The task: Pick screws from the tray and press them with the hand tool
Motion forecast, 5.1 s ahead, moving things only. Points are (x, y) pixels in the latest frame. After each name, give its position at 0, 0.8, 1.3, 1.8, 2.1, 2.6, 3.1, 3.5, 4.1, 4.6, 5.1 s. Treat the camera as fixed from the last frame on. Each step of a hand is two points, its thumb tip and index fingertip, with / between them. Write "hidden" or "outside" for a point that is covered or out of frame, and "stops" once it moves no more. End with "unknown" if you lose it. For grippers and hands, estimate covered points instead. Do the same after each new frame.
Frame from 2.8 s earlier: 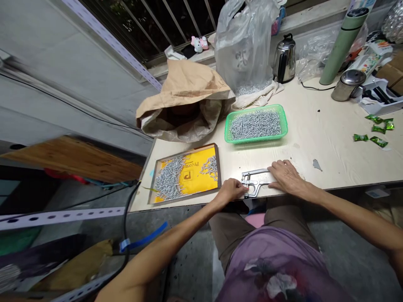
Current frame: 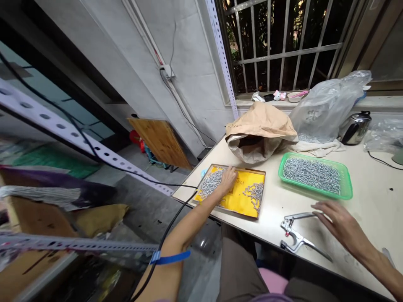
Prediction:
silver hand press pliers: (298, 235) (296, 233) (297, 233) (296, 234) (296, 234) (298, 235) (300, 234) (298, 232) (298, 233) (296, 233) (308, 235)
right hand: (316, 211)/(310, 207) (317, 249)/(311, 249) (318, 249)/(312, 249) (319, 249)/(313, 250) (318, 249)/(313, 250) (320, 250)/(313, 251) (319, 248)/(312, 250) (318, 246)/(309, 249) (307, 245)/(307, 223) (308, 247)/(311, 225) (312, 248)/(314, 231)

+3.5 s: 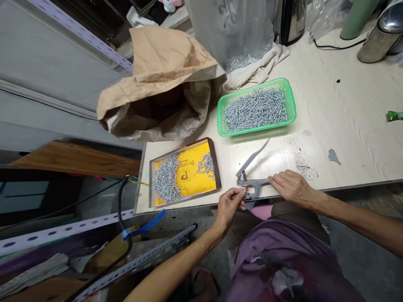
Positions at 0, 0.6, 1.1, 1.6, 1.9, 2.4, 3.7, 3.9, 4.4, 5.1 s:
silver hand press pliers: (254, 180) (257, 179) (257, 178) (267, 174) (271, 173) (272, 175) (250, 185) (250, 185) (250, 185) (255, 178)
left hand: (249, 190)/(245, 193) (254, 188)/(247, 193) (252, 188)/(246, 193) (268, 183)/(269, 167) (270, 182)/(270, 165) (271, 178)/(270, 170) (176, 166)/(182, 165) (177, 158)/(181, 159) (180, 160)/(183, 160) (246, 186)/(244, 191)
right hand: (274, 181)/(270, 185) (269, 183)/(265, 164) (272, 182)/(271, 163) (274, 182)/(273, 167) (279, 180)/(279, 169) (279, 179)/(278, 172) (226, 122)/(228, 120) (242, 115)/(241, 107) (266, 173)/(263, 170) (269, 183)/(267, 183)

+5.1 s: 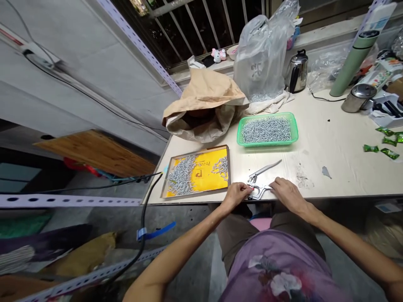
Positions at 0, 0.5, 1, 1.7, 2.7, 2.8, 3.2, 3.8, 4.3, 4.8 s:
silver hand press pliers: (261, 184) (261, 184) (261, 184) (262, 185) (267, 179) (267, 178) (258, 183) stops
left hand: (253, 189)/(250, 194) (255, 192)/(247, 197) (255, 193)/(246, 196) (253, 189)/(251, 190) (267, 183)/(265, 176) (267, 183)/(266, 174) (285, 202)/(283, 187) (284, 200)/(280, 186) (200, 160)/(198, 164) (199, 162)/(202, 164)
right hand: (272, 189)/(271, 189) (272, 188)/(271, 190) (273, 191)/(269, 166) (274, 188)/(275, 179) (273, 182)/(272, 175) (273, 183)/(272, 174) (267, 164)/(266, 164) (238, 169)/(239, 172) (264, 155)/(259, 155) (268, 185)/(265, 188)

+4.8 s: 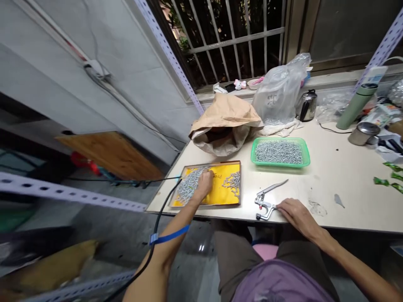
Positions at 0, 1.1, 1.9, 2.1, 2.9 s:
silver hand press pliers: (268, 203) (268, 203) (267, 204) (271, 202) (278, 206)
left hand: (210, 175)/(212, 177) (261, 212)/(256, 215) (259, 209)/(253, 215) (270, 209)/(269, 198) (279, 207)/(275, 205)
right hand: (279, 207)/(276, 209) (278, 209)/(275, 206) (278, 209)/(279, 198) (278, 208)/(279, 199) (283, 206)/(283, 210)

